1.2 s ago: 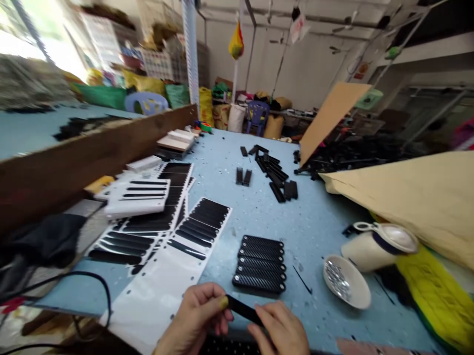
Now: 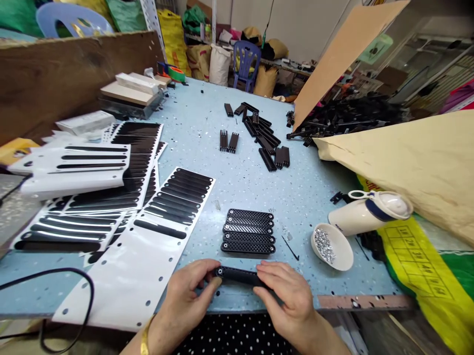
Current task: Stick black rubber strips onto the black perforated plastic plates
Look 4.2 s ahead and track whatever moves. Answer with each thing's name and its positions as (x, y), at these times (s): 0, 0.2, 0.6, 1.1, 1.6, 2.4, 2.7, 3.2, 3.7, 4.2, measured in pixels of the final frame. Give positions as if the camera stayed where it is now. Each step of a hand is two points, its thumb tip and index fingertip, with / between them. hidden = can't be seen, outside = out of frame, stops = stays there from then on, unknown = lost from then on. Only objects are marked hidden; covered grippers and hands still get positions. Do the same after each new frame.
left hand: (216, 274)/(222, 265) (215, 276)/(221, 265) (215, 275)/(220, 266) (216, 276)/(221, 265) (215, 275)/(224, 267) (218, 278)/(226, 271) (219, 277)/(226, 271) (219, 277)/(224, 270) (228, 275)/(231, 262) (226, 276)/(230, 276)
right hand: (261, 285)/(253, 277) (255, 284)/(248, 276) (253, 282)/(246, 275) (251, 282)/(243, 279) (249, 281)/(244, 274) (250, 281)/(247, 269) (253, 280)/(247, 270) (274, 281)/(276, 259) (255, 283)/(254, 267) (243, 265)/(244, 281)

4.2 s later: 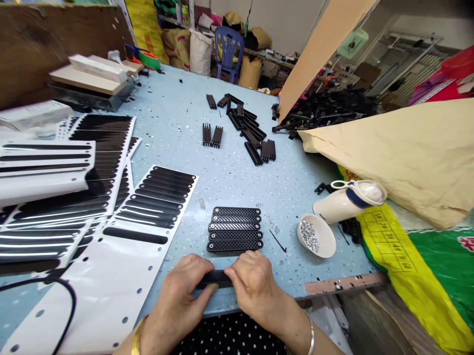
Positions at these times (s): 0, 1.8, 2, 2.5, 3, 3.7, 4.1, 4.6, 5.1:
white backing sheet of black strips: (127, 248) outside outside (133, 334) (112, 338) (119, 259) stops
black rubber strip: (136, 236) (136, 236) (135, 337) (145, 317) (149, 296) (214, 293) (223, 280) (253, 246) (248, 240)
left hand: (212, 279)/(217, 279) outside outside outside outside/(102, 328) (149, 321)/(149, 306) (207, 277)/(202, 290) (211, 255)/(207, 243) (212, 242)/(213, 239)

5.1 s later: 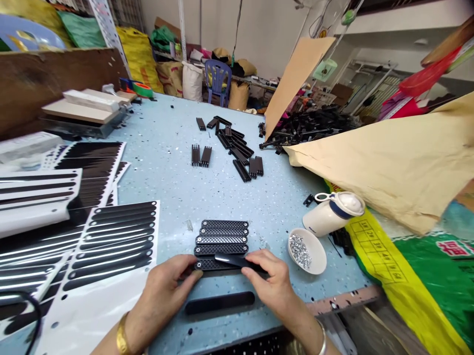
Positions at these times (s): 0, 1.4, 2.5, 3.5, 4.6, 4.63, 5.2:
black perforated plastic plate: (221, 265) (215, 281) (216, 279) (221, 279) (238, 275) stops
black rubber strip: (238, 262) (213, 278) (215, 276) (220, 275) (239, 272) stops
left hand: (199, 269)/(201, 265) (190, 284)/(196, 281) (191, 284)/(203, 276) (192, 284)/(203, 277) (234, 275)/(243, 270) (235, 275)/(243, 271) (236, 277)/(247, 274)
right hand: (247, 268)/(243, 262) (230, 281)/(223, 275) (228, 280)/(223, 275) (235, 282)/(230, 267) (251, 281)/(247, 266) (251, 281)/(247, 266) (251, 280)/(246, 279)

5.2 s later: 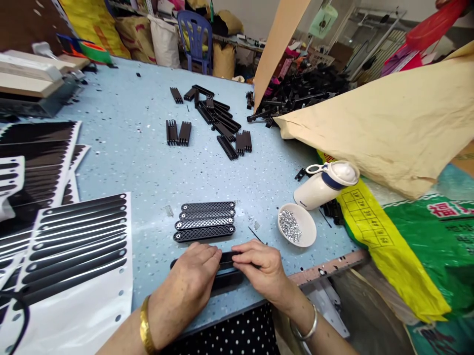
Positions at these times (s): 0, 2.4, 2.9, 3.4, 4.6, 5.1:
white backing sheet of black strips: (73, 283) outside outside outside (79, 260) (79, 260)
black perforated plastic plate: (222, 261) (204, 268) stops
black rubber strip: (222, 258) (203, 266) stops
black rubber strip: (72, 276) (72, 276) outside (123, 308) (198, 277) (225, 230)
left hand: (217, 262)/(230, 257) outside outside outside (177, 275)/(176, 289) (174, 245)/(176, 236)
right hand: (235, 262)/(229, 262) outside outside (77, 314)/(72, 334) (214, 289)/(207, 279) (231, 236)/(229, 233)

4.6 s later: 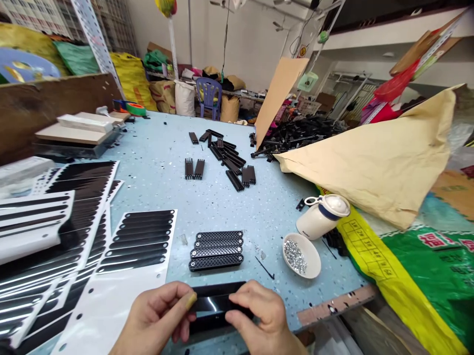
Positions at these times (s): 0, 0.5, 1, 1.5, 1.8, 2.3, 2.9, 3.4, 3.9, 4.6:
black perforated plastic plate: (216, 261) (215, 263) (219, 272) (218, 274) (218, 275) stops
black rubber strip: (215, 304) (236, 258) (223, 268) (216, 270) stops
left hand: (201, 296)/(197, 312) (193, 271)/(193, 262) (192, 278)/(196, 270) (191, 279)/(196, 275) (191, 279)/(196, 273) (190, 280)/(196, 274) (190, 280)/(196, 275) (191, 280)/(199, 274) stops
right hand: (231, 313)/(226, 302) (243, 264)/(241, 260) (239, 271)/(234, 265) (228, 272)/(223, 267) (228, 273)/(224, 268) (227, 274)/(222, 268) (226, 275)/(222, 270) (224, 274)/(221, 270) (227, 274)/(221, 268) (228, 274)/(222, 266)

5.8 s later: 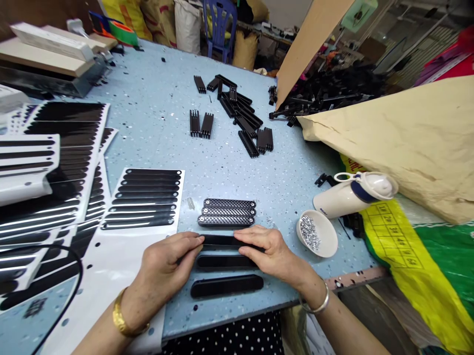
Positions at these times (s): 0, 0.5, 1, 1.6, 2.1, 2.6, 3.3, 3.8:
white backing sheet of black strips: (130, 244) (130, 244) (130, 244) outside outside outside (21, 350) (50, 263)
black rubber strip: (136, 224) (136, 224) (136, 224) (136, 224) (132, 351) (132, 350) (266, 264) (229, 263)
left hand: (199, 246)/(207, 241) (200, 247)/(206, 241) (167, 265)/(177, 242) outside outside outside unknown
right hand: (240, 249)/(231, 237) (260, 230)/(253, 230) (263, 246)/(253, 255) outside outside outside (268, 334)/(249, 300) (240, 303)/(240, 288)

